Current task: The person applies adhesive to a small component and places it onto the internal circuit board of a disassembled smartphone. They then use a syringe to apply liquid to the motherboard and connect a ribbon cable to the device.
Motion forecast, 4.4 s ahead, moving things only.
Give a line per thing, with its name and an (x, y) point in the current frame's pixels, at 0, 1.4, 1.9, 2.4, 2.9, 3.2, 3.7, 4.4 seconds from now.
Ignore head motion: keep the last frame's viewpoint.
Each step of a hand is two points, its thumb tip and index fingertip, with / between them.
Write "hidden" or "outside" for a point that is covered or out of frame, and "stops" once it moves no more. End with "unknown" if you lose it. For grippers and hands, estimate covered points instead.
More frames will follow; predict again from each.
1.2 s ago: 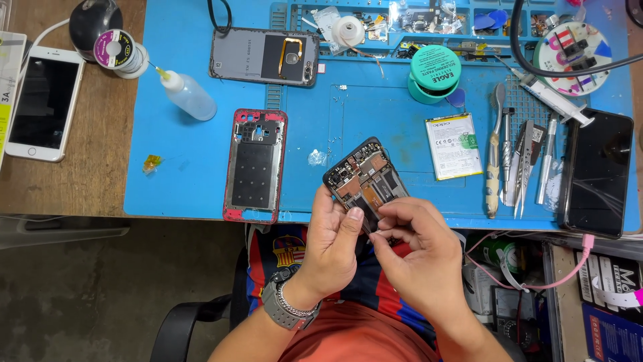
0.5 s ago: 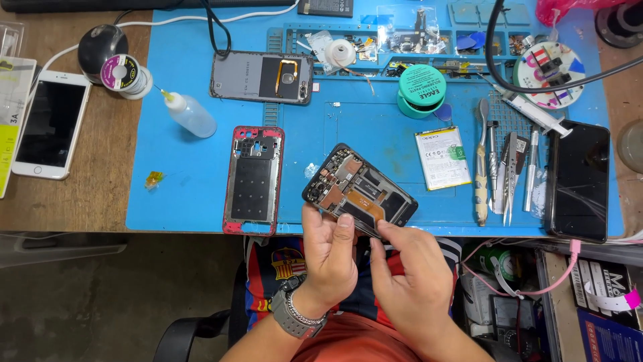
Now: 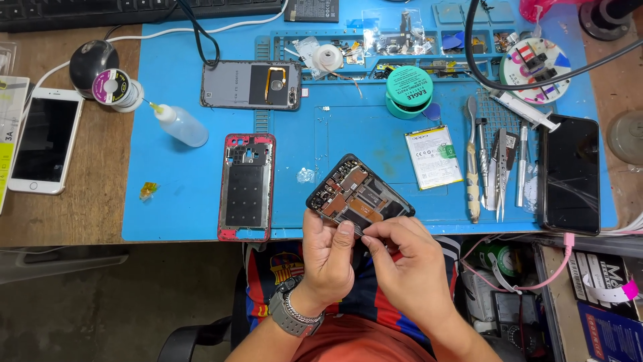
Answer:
disassembled smartphone with exposed circuit board: (360, 199) (357, 195) (340, 208) (340, 213) (350, 210) (355, 212) (356, 218) (353, 222)
white phone battery with yellow edge: (433, 158) (433, 158) (433, 158) (429, 157) (375, 243) (374, 247) (364, 256) (367, 251)
left hand: (346, 225)/(343, 196) (348, 209)/(340, 181) (336, 218)/(331, 179) (333, 224)/(330, 180) (342, 234)/(350, 189) (347, 242)/(357, 194) (348, 246)/(360, 202) (347, 253)/(353, 207)
right hand: (367, 238)/(364, 236) (354, 247)/(351, 234) (452, 148)/(460, 155) (447, 152)/(454, 144) (405, 238)/(401, 234) (400, 242)/(395, 235) (390, 255)/(390, 246) (388, 250)/(393, 240)

